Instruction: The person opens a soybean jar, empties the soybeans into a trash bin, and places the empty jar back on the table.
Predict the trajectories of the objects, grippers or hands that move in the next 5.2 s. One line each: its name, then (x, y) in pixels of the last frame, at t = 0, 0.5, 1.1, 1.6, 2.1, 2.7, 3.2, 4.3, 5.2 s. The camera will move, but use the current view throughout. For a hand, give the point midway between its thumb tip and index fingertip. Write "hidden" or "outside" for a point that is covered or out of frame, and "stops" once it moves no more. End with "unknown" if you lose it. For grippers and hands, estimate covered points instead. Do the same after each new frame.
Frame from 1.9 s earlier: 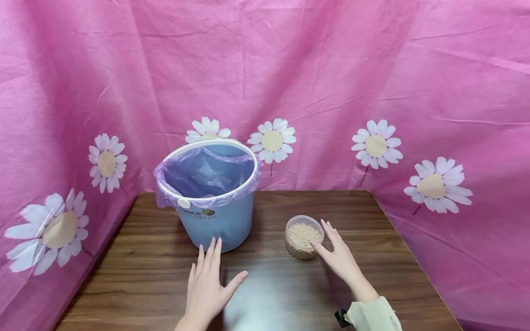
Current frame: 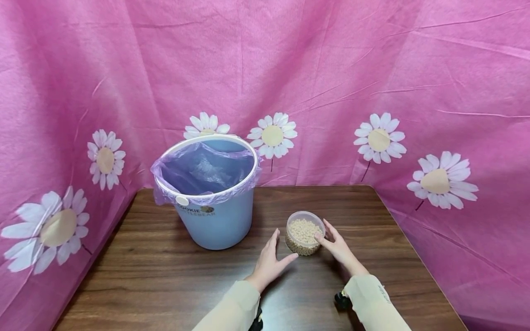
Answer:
clear plastic jar: (305, 235) (305, 235) (304, 237) (298, 243) (294, 246) (292, 240) (289, 244) (277, 251) (268, 248)
round translucent lid: (306, 228) (305, 228) (304, 231) (299, 239) (295, 242) (292, 235) (290, 239) (281, 238) (296, 226)
yellow soybeans: (304, 235) (305, 235) (304, 237) (297, 244) (294, 247) (292, 241) (289, 246) (277, 251) (268, 249)
left hand: (292, 244) (300, 245) (298, 247) (293, 251) (291, 252) (291, 245) (289, 252) (280, 251) (267, 252)
right hand: (327, 230) (324, 234) (320, 239) (313, 248) (310, 249) (307, 240) (299, 244) (294, 238) (309, 230)

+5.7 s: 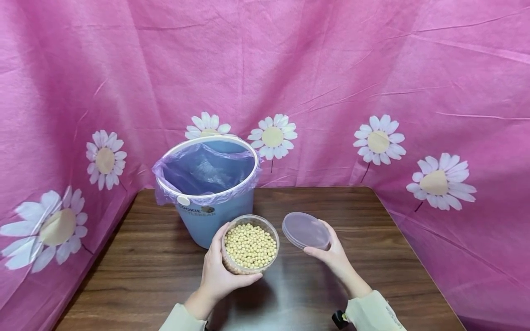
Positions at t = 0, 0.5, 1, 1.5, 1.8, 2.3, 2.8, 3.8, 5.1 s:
clear plastic jar: (250, 246) (233, 240) (212, 225) (185, 190) (179, 174) (183, 165) (182, 162) (182, 161) (187, 163)
round translucent lid: (306, 232) (310, 242) (311, 251) (303, 253) stops
yellow soybeans: (250, 247) (233, 242) (212, 226) (186, 192) (180, 177) (183, 169) (182, 165) (184, 165) (195, 168)
left hand: (249, 250) (233, 245) (211, 227) (185, 187) (178, 170) (181, 158) (180, 154) (183, 159) (189, 162)
right hand: (318, 236) (320, 247) (322, 255) (319, 258) (319, 240) (307, 194) (282, 160) (248, 162) (249, 161)

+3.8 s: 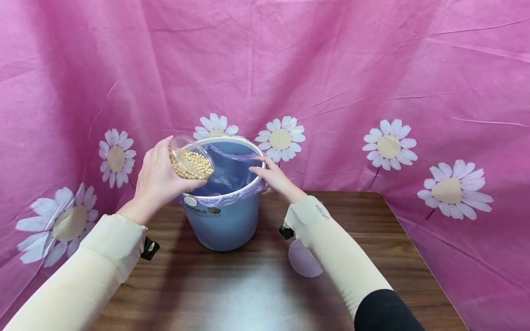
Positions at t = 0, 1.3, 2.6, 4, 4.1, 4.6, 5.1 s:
yellow soybeans: (191, 165) (202, 169) (201, 169) (202, 169) (203, 170) (204, 172) (207, 173)
left hand: (191, 159) (197, 162) (194, 160) (197, 158) (198, 158) (200, 158) (203, 160)

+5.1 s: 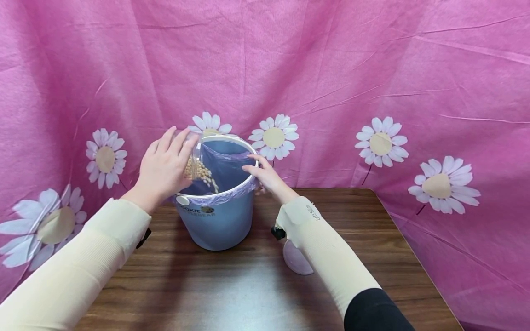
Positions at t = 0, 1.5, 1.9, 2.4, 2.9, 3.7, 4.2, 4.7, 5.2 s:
clear plastic jar: (187, 157) (190, 152) (191, 153) (189, 152) (198, 162) (201, 159) (199, 156) (203, 153) (217, 160)
left hand: (195, 159) (201, 151) (202, 152) (198, 149) (206, 158) (210, 156) (210, 154) (209, 155) (220, 163)

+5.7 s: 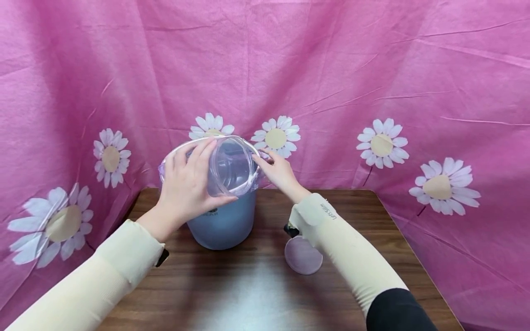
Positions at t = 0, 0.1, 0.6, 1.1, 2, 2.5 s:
clear plastic jar: (229, 166) (231, 168) (239, 186) (245, 217) (249, 251) (256, 269)
left hand: (229, 171) (232, 173) (239, 191) (244, 222) (248, 258) (256, 277)
right hand: (261, 152) (264, 151) (279, 152) (297, 151) (347, 165) (355, 190)

